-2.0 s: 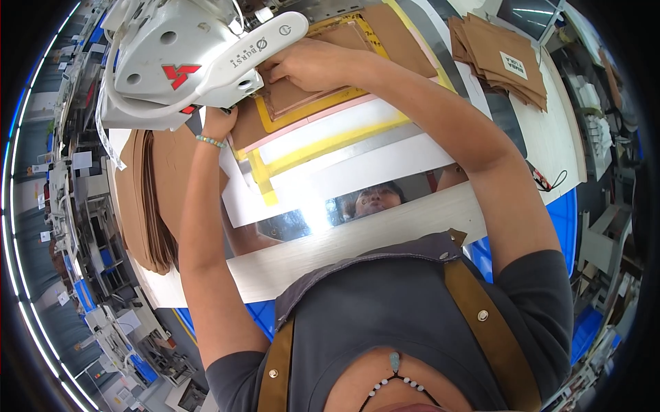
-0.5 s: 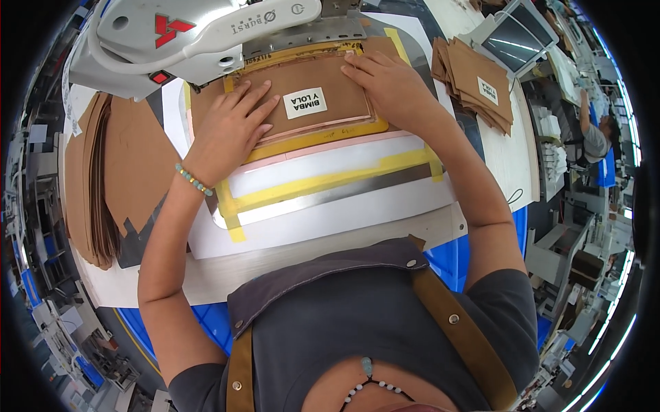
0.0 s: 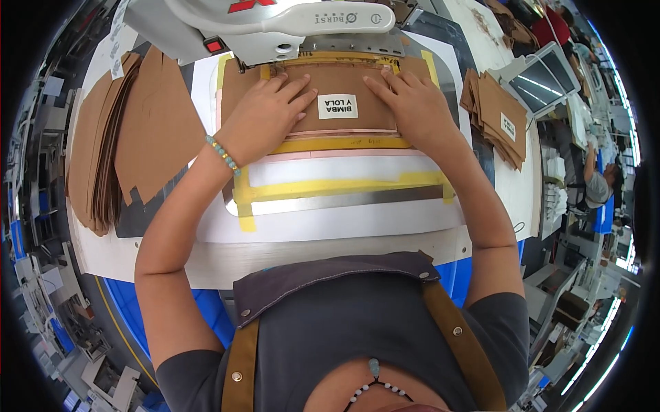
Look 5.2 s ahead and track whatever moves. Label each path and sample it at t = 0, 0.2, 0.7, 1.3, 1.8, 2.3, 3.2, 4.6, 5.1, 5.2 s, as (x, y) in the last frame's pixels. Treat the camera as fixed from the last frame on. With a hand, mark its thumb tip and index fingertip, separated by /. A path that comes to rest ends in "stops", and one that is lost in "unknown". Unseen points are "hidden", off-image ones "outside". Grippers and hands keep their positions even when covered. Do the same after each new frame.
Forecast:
large brown fabric panel: (332, 98) (329, 96) (309, 95) (275, 103) (235, 103) (238, 106) (234, 101) (257, 72) (237, 75) (237, 75)
brown pocket piece with white label: (337, 101) (333, 100) (311, 100) (269, 101) (233, 108) (235, 109) (232, 103) (251, 69) (233, 69) (233, 69)
left hand: (296, 114)/(312, 90) (290, 112)/(310, 89) (280, 115)/(299, 92) (292, 114)/(309, 93) (278, 109)/(294, 89) (254, 142)/(271, 118) (262, 144)/(283, 124) (250, 89)/(257, 73) (154, 115)/(149, 92) (148, 118)/(144, 99)
right hand: (399, 105)/(370, 79) (399, 104)/(369, 79) (377, 99)/(359, 79) (339, 96)/(330, 83) (323, 108)/(312, 90) (332, 118)/(312, 100) (318, 122)/(297, 108) (354, 82)/(341, 74) (377, 77)/(362, 67) (391, 82)/(376, 72)

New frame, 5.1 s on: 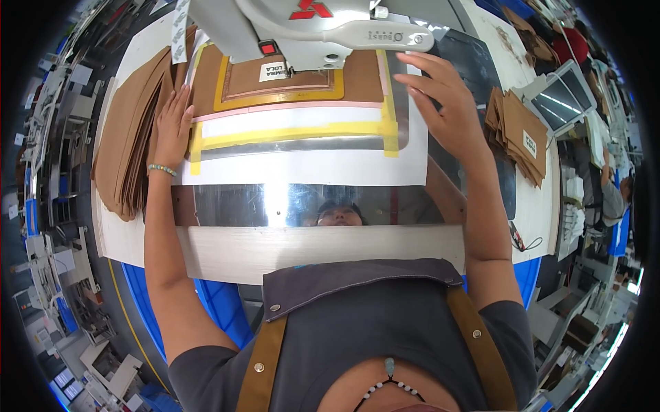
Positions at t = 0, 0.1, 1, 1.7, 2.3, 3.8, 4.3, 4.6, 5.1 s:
large brown fabric panel: (280, 78) (280, 78) (370, 72) (258, 71) (168, 262) hidden hidden hidden hidden
brown pocket piece with white label: (276, 72) (276, 72) (374, 68) (218, 214) (170, 281) hidden hidden hidden hidden
translucent plastic strip: hidden hidden hidden hidden (368, 104) (348, 173) (341, 169) (385, 150) hidden
left hand: (190, 110)/(185, 88) (182, 113)/(180, 94) (256, 64)/(254, 56) (227, 31)/(222, 28) (155, 310)/(153, 310) (342, 174)/(336, 169) (333, 169)/(331, 168) (300, 162)/(300, 161) (298, 149)/(300, 114)
right hand: (411, 91)/(398, 81) (423, 97)/(410, 86) (386, 132)/(382, 123) (390, 121)/(392, 121) (416, 106)/(414, 103) (370, 185)/(361, 162) (354, 181)/(354, 170) (404, 127)/(398, 128) (379, 95)/(376, 90)

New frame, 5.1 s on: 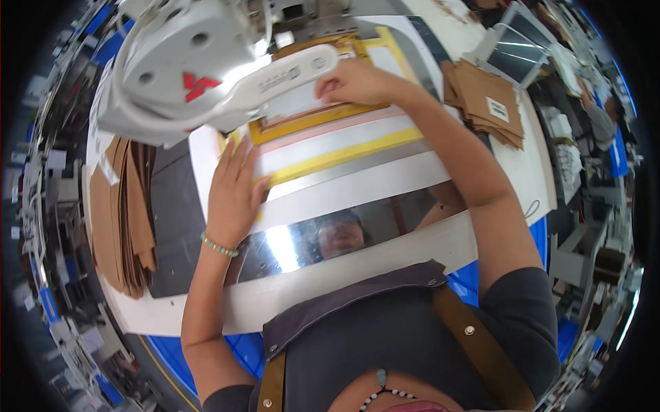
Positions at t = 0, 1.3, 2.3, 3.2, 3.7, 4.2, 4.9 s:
large brown fabric panel: hidden hidden hidden (145, 159) (141, 164) (184, 230) (195, 219)
left hand: (264, 181)/(254, 148) (283, 168)/(261, 135) (284, 165)/(261, 137) (163, 167)/(148, 162) (139, 174)/(137, 174) (222, 256)/(213, 243) (205, 306)/(200, 298)
right hand: (324, 104)/(321, 100) (354, 85)/(356, 84) (355, 58)/(348, 63) (402, 82)/(391, 80) (398, 85)/(388, 83) (242, 224)/(223, 215) (261, 182)/(254, 179)

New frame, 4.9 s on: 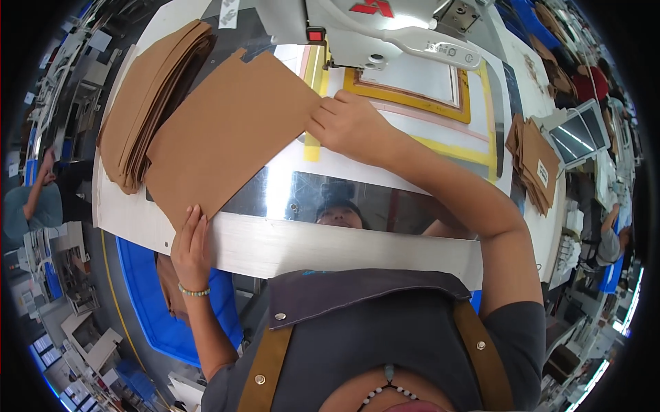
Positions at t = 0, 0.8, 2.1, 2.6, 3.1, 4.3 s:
large brown fabric panel: (232, 134) (345, 80) (405, 80) stops
brown pocket piece with white label: (539, 167) (539, 167) (539, 167) (539, 167) (539, 167) (410, 72)
left hand: (199, 225)/(199, 215) (246, 106)/(255, 91) (314, 105)/(320, 75) (309, 116)/(311, 86) (294, 117)/(302, 88) (301, 108)/(311, 78)
right hand: (324, 128)/(320, 121) (423, 136)/(424, 135) (474, 153)/(486, 128) unknown

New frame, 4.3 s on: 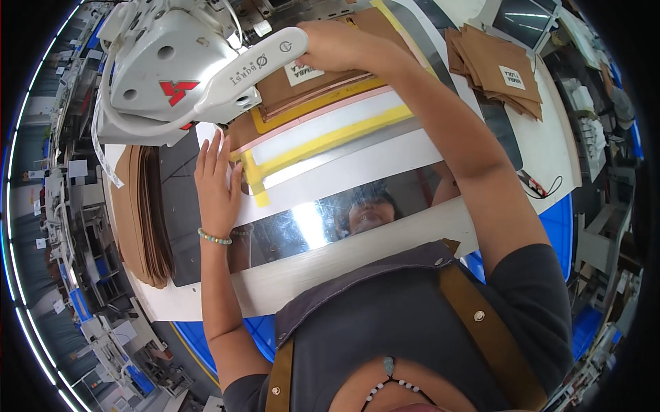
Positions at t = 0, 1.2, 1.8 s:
brown pocket piece with white label: (303, 68) (289, 78) (300, 77)
left hand: (236, 163)/(227, 135) (238, 107)/(242, 92) (244, 102)/(249, 86)
right hand: (296, 59)/(291, 55) (284, 97)/(267, 106) (303, 78)/(292, 76)

